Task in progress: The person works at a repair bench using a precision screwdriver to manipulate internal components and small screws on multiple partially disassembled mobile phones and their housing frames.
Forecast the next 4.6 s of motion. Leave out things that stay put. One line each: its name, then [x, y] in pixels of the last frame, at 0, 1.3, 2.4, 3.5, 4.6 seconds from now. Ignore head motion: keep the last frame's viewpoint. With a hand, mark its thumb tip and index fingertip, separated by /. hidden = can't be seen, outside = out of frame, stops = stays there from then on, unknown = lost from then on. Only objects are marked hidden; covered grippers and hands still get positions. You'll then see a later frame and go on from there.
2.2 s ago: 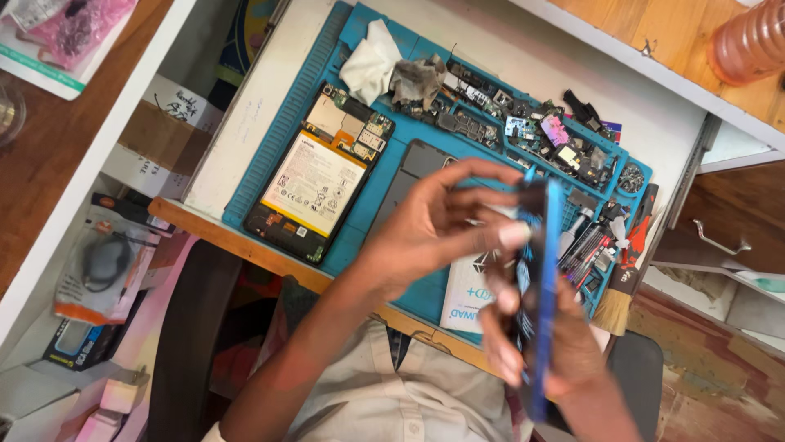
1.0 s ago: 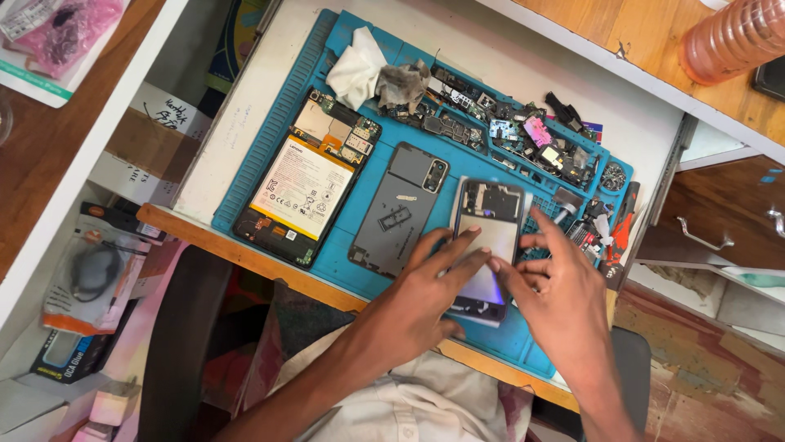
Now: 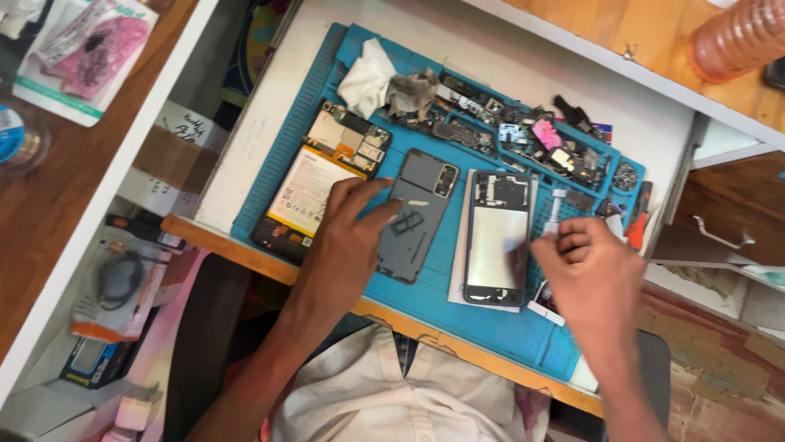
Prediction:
silver precision screwdriver: [553, 219] [603, 232] [515, 185] [508, 190] [508, 197]
left hand: [370, 243]/[399, 206] [410, 225]/[443, 206] [456, 278]/[475, 262] stops
right hand: [541, 243]/[555, 236] [584, 219]/[577, 228] [504, 216]/[508, 194] [518, 223]/[510, 196] [514, 223]/[505, 198]

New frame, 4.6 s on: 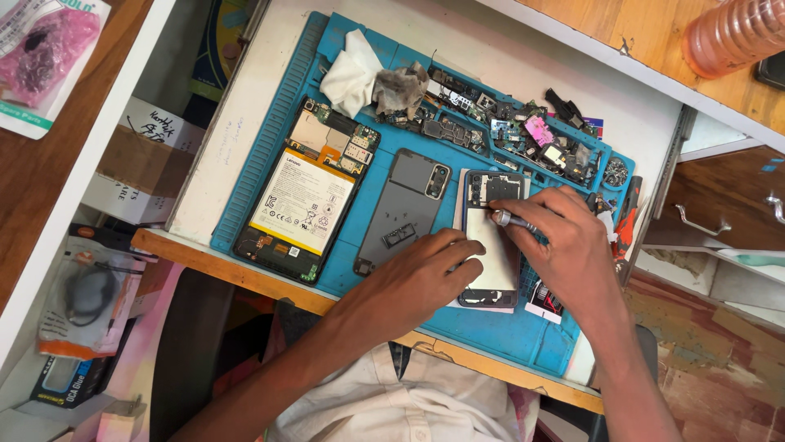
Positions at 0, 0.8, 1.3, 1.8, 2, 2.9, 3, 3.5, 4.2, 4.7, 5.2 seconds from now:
silver precision screwdriver: [519, 223] [526, 223] [516, 254] [509, 255] [503, 252] [523, 243] [526, 241] [512, 237] [520, 237] [527, 243] [526, 249]
small silver metal bracket: hidden hidden hidden [456, 272] [454, 264] [472, 253] stops
left hand: [452, 285]/[469, 271] [449, 283]/[468, 271] [443, 258]/[459, 263] [437, 258]/[456, 267] [422, 256]/[447, 249] [454, 256]/[457, 232] [450, 246]/[453, 209] [449, 247]/[456, 224] [441, 259]/[462, 244] [440, 253]/[455, 236] [448, 251]/[453, 235]
right hand: [511, 227]/[502, 202] [513, 223]/[506, 201] [480, 268]/[471, 249] [472, 277]/[464, 266] [474, 272]/[465, 265] [496, 256]/[485, 252] [495, 251]/[486, 247] [483, 247]/[481, 250] [496, 248]/[486, 243] [497, 253]/[485, 241] [489, 254]/[483, 245]

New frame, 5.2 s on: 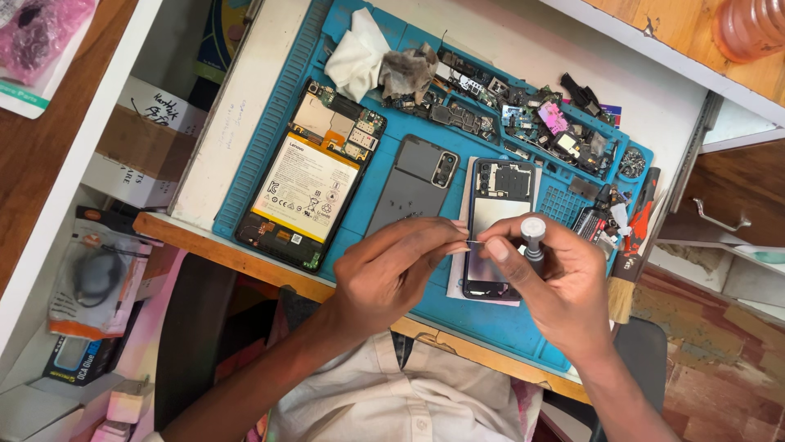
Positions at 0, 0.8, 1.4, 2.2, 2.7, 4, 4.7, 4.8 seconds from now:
opened blue phone with silver inner panel: [498, 225] [498, 225] [498, 225] [496, 228] [495, 228] [453, 262] stops
silver precision screwdriver: [534, 243] [527, 237] [559, 203] [539, 197] [541, 197] [565, 167] [544, 170] [545, 173]
left hand: [452, 243]/[457, 227] [454, 249]/[457, 231] [468, 250]/[467, 226] [450, 258]/[468, 225] [449, 260]/[469, 227] [463, 256]/[469, 231] [457, 251]/[461, 232] [459, 251]/[463, 230]
right hand: [495, 248]/[489, 237] [501, 246]/[491, 240] [525, 193]/[527, 197] [510, 194]/[515, 199] [508, 191]/[514, 200] [526, 179]/[538, 168] [510, 191]/[539, 157] [509, 191]/[538, 154]

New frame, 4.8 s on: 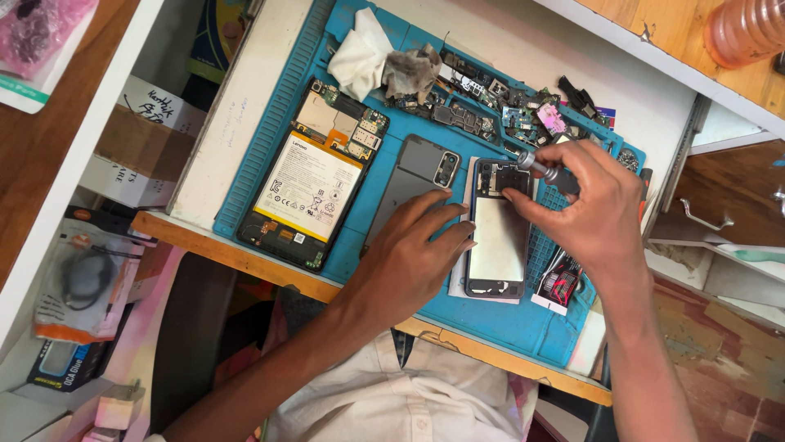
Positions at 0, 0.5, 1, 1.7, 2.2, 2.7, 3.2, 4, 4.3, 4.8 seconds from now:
silver precision screwdriver: [547, 172] [586, 164] [483, 171] [469, 180] [454, 192] [452, 196] [475, 188] [484, 188] stops
left hand: [463, 250]/[467, 229] [431, 206]/[432, 189] [400, 181]/[398, 165] [400, 243]/[390, 225] [377, 237]/[372, 228] [383, 227]/[384, 210] [429, 256]/[413, 212] [420, 237]/[418, 222] stops
right hand: [511, 190]/[541, 154] [583, 169]/[589, 144] [467, 178]/[499, 118] [454, 189]/[485, 129] [444, 202]/[465, 140] [440, 209]/[460, 146] [471, 193]/[509, 133] [483, 193]/[523, 131] stops

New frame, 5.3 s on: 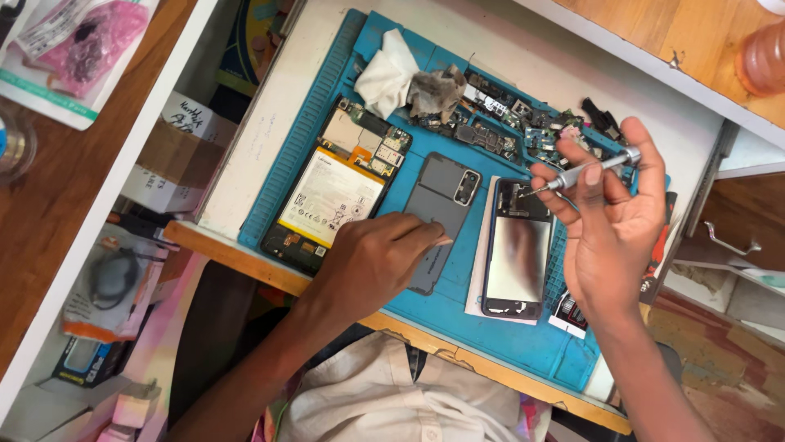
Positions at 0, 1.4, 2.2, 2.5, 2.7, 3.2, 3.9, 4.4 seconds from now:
silver precision screwdriver: [584, 173] [588, 196] [593, 197] [573, 208] [557, 209] [564, 207] [563, 211] [554, 214]
left hand: [425, 247]/[436, 236] [431, 248]/[437, 235] [430, 253]/[438, 241] [422, 257]/[441, 243] [422, 258]/[440, 242] [427, 257]/[437, 242] [430, 258]/[439, 243] [449, 253]/[463, 239]
right hand: [591, 174]/[626, 132] [583, 192]/[628, 152] [581, 195]/[635, 160] [564, 210]/[604, 177] [559, 212]/[574, 187] [563, 213]/[581, 181] [569, 216]/[575, 191] [567, 215]/[563, 189]

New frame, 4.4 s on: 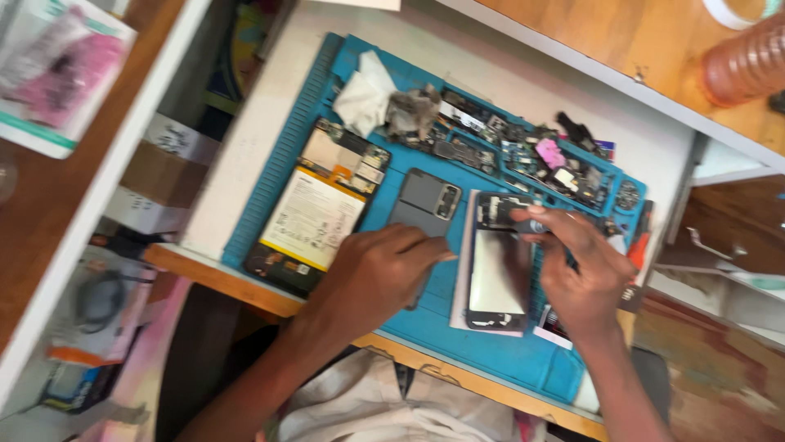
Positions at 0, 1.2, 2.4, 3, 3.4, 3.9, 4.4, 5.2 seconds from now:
silver precision screwdriver: [527, 223] [526, 227] [532, 218] [534, 224] [552, 226] [549, 229] [546, 236] [495, 216]
left hand: [428, 266]/[441, 253] [456, 258]/[455, 246] [456, 261]/[470, 241] [467, 260]/[470, 240] [462, 257]/[471, 236] [464, 260]/[472, 241] [463, 259]/[472, 241] [420, 225]/[428, 214]
right hand: [542, 224]/[533, 199] [507, 239]/[567, 175] [508, 228]/[570, 170] [511, 235]/[577, 176] [527, 230]/[605, 183] [523, 236]/[602, 183] [518, 250]/[606, 197] [481, 229]/[523, 168]

